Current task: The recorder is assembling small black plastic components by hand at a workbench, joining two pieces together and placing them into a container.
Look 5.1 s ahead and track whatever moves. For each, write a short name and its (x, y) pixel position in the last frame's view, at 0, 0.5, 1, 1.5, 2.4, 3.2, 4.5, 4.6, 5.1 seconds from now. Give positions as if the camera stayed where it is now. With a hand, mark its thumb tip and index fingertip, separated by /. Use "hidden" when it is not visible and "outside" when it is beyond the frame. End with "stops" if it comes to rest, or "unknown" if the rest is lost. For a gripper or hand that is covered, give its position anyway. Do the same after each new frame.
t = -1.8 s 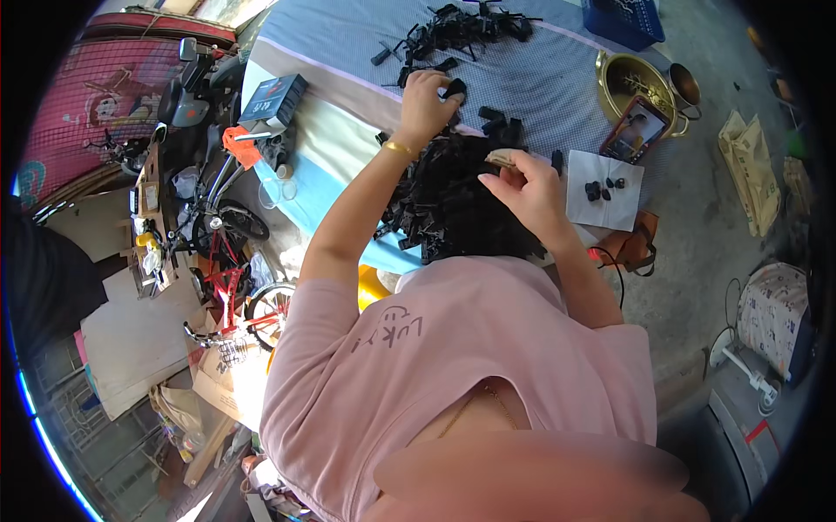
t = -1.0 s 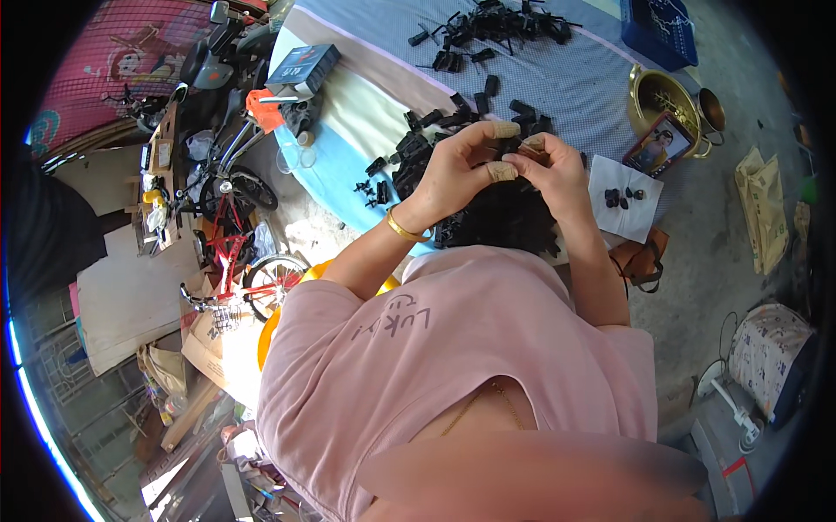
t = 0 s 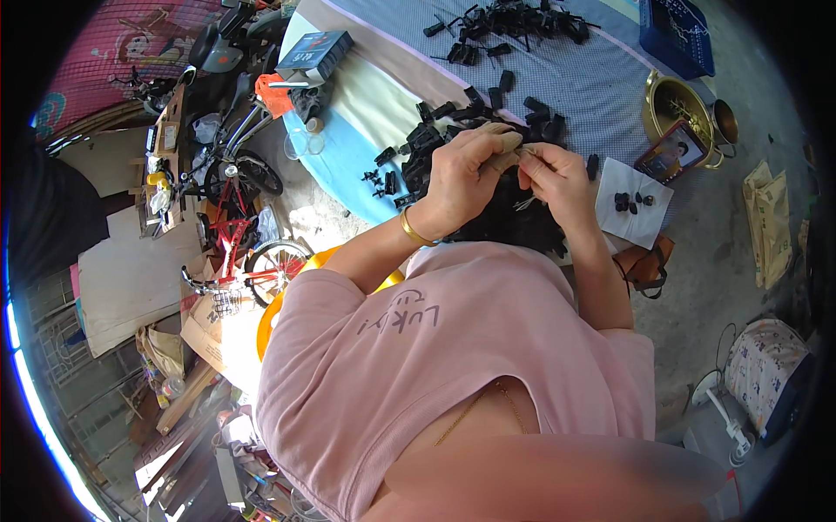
black plastic component: (456, 52) (456, 52) (456, 52) (456, 52) (464, 57) (519, 147) (512, 149) (516, 152) (501, 144)
left hand: (509, 155)/(511, 135) (487, 122)/(507, 109) (511, 173)/(517, 136) (507, 159)/(507, 136) (457, 62)/(455, 42) (526, 167)/(530, 126) (501, 137)/(516, 119) (507, 155)/(519, 129) (511, 162)/(509, 133)
right hand: (522, 154)/(513, 158) (527, 163)/(535, 144) (520, 156)/(522, 152) (516, 155)/(507, 158) (533, 160)/(532, 154) (524, 141)/(533, 131) (524, 160)/(534, 140) (520, 162)/(531, 140) (523, 151)/(513, 149)

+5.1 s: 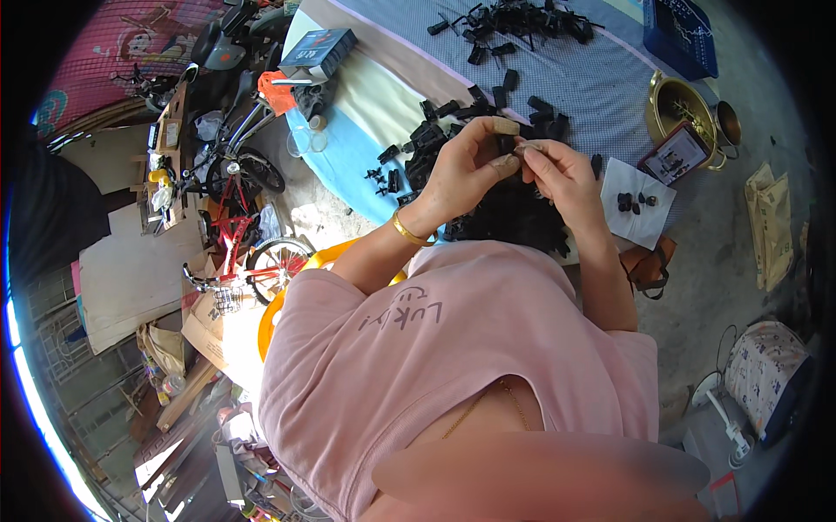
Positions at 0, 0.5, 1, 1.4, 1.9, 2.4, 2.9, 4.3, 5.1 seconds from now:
black plastic component: (478, 55) (478, 55) (482, 58) (476, 61) (494, 119) (499, 124) (498, 124) (500, 136) (510, 157)
left hand: (516, 162)/(515, 133) (514, 152)/(510, 139) (495, 75)/(486, 70) (481, 61)/(483, 56) (506, 128)/(506, 104) (511, 138)/(500, 99) (479, 108)/(484, 89) (514, 153)/(510, 123) (512, 197)/(522, 134)
right hand: (528, 151)/(518, 149) (518, 150)/(509, 152) (539, 145)/(535, 135) (540, 150)/(545, 132) (522, 154)/(529, 145) (515, 138)/(518, 132) (513, 150)/(516, 126) (522, 143)/(510, 144) (525, 164)/(529, 154)

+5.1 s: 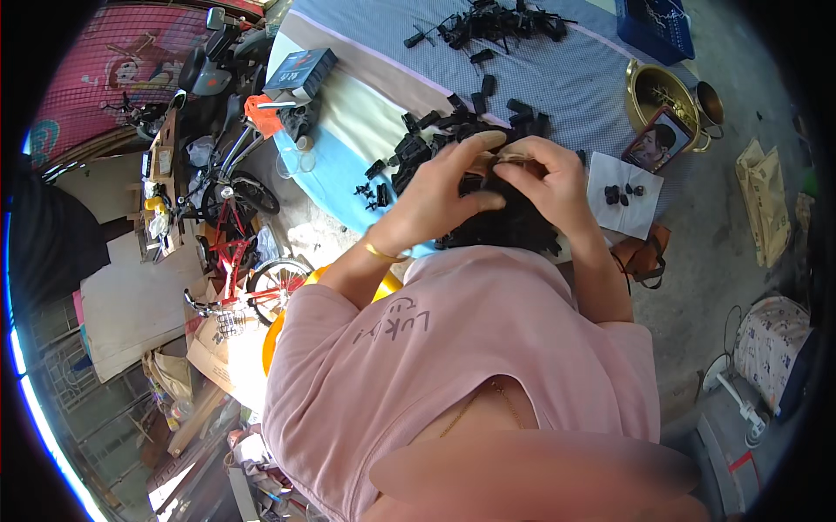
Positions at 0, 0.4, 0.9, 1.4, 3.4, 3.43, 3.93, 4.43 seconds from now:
black plastic component: (489, 162) (495, 191) (483, 162) hidden hidden hidden hidden hidden
bunch of thin metal pins: hidden hidden (514, 204) (537, 197) hidden hidden hidden (527, 193)
left hand: (494, 201)/(498, 138) (492, 200)/(492, 184) (495, 173)/(491, 151) (478, 160)/(473, 130) (496, 160)/(493, 139) (495, 161)/(493, 140) (478, 147)/(496, 128) (505, 182)/(508, 143)
right hand: (503, 167)/(506, 156) (504, 179)/(505, 169) (502, 165)/(501, 166) (519, 150)/(517, 146) (505, 156)/(499, 163) (505, 156)/(499, 164) (511, 171)/(518, 161) (511, 160)/(510, 156)

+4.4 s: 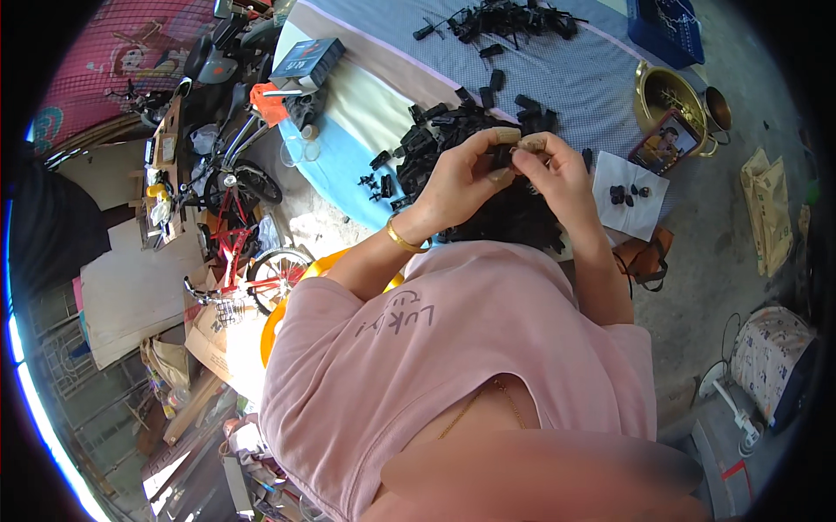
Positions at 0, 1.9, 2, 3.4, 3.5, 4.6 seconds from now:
black plastic component: hidden (505, 61) (501, 59) (504, 145) stops
bunch of thin metal pins: (533, 188) hidden hidden hidden hidden (521, 205)
left hand: (510, 177)/(515, 138) (510, 76)/(504, 48) (505, 74)/(499, 44) (504, 161)/(500, 135) (505, 163)/(502, 137) (494, 151)/(492, 133)
right hand: (517, 155)/(517, 150) (546, 160)/(540, 155) (547, 163)/(542, 157) (522, 158)/(516, 158) (520, 159)/(514, 159) (513, 167)/(510, 162)

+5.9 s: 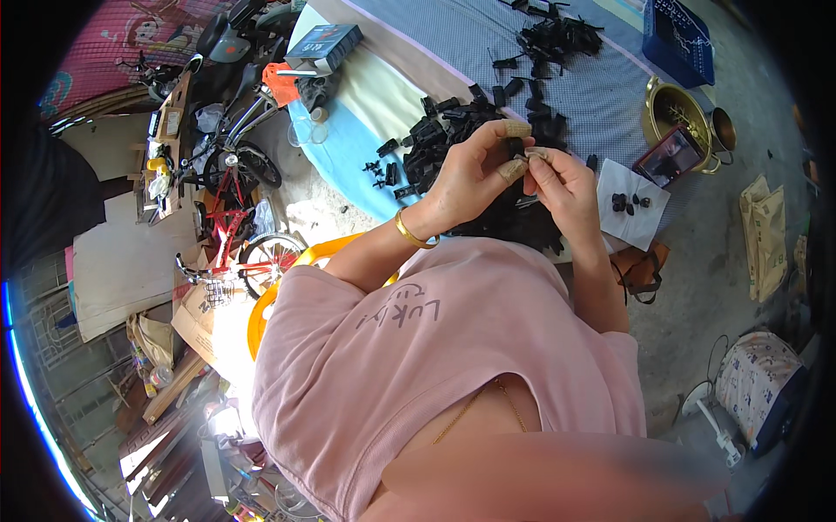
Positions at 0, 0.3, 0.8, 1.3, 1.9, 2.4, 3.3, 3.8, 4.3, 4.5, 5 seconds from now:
black plastic component: (536, 89) (536, 89) (533, 88) (513, 88) (498, 121) (494, 124) (528, 173) (513, 137) (501, 142) (496, 141) hidden
left hand: (519, 165)/(521, 132) (517, 165)/(518, 137) (497, 151)/(498, 127) (473, 95)/(472, 87) (508, 139)/(503, 111) (500, 144)/(497, 116) (497, 201)/(520, 141) (510, 156)/(504, 137) (510, 154)/(510, 132) (504, 150)/(503, 132) (508, 179)/(507, 154)
right hand: (534, 160)/(520, 156) (529, 160)/(515, 156) (535, 100)/(543, 97) (526, 96)/(528, 84) (528, 130)/(516, 125) (513, 138)/(504, 137) (537, 171)/(542, 164) (536, 148)/(528, 144) (524, 146)/(518, 151) (513, 141)/(510, 148) (526, 70)/(549, 69)

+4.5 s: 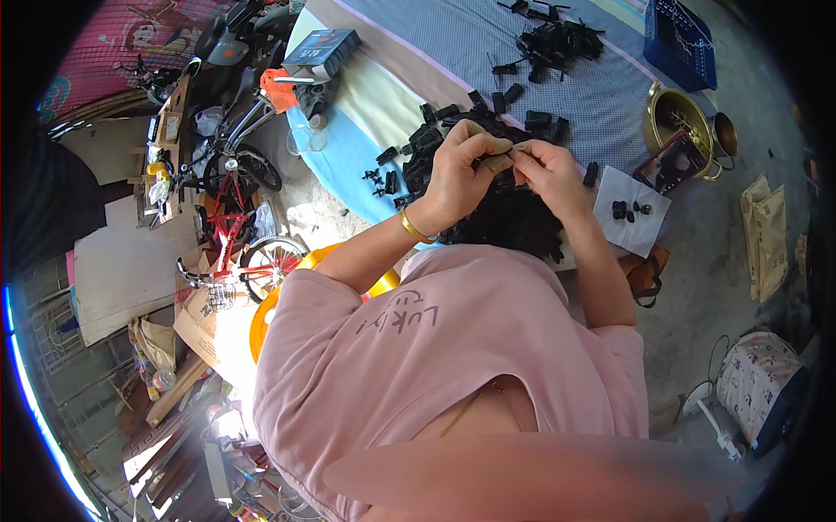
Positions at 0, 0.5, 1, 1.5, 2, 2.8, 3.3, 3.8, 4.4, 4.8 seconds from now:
black plastic component: hidden hidden hidden (486, 133) (487, 140) (491, 149) (528, 182) (512, 159) (491, 158) hidden
left hand: (504, 162)/(503, 145) (508, 190)/(507, 165) (492, 122)/(513, 125) (500, 151)/(493, 119) (500, 161)/(499, 122) (506, 163)/(501, 136) (498, 215)/(522, 152) (506, 170)/(499, 157) (499, 162)/(501, 148) (493, 181)/(495, 156)
right hand: (513, 153)/(510, 160) (526, 76)/(549, 74) (542, 119)/(543, 98) (539, 145)/(536, 129) (514, 153)/(501, 148) (518, 155)/(505, 153) (538, 177)/(538, 165) (536, 159)/(524, 152) (512, 161)/(505, 164) (534, 84)/(534, 73)

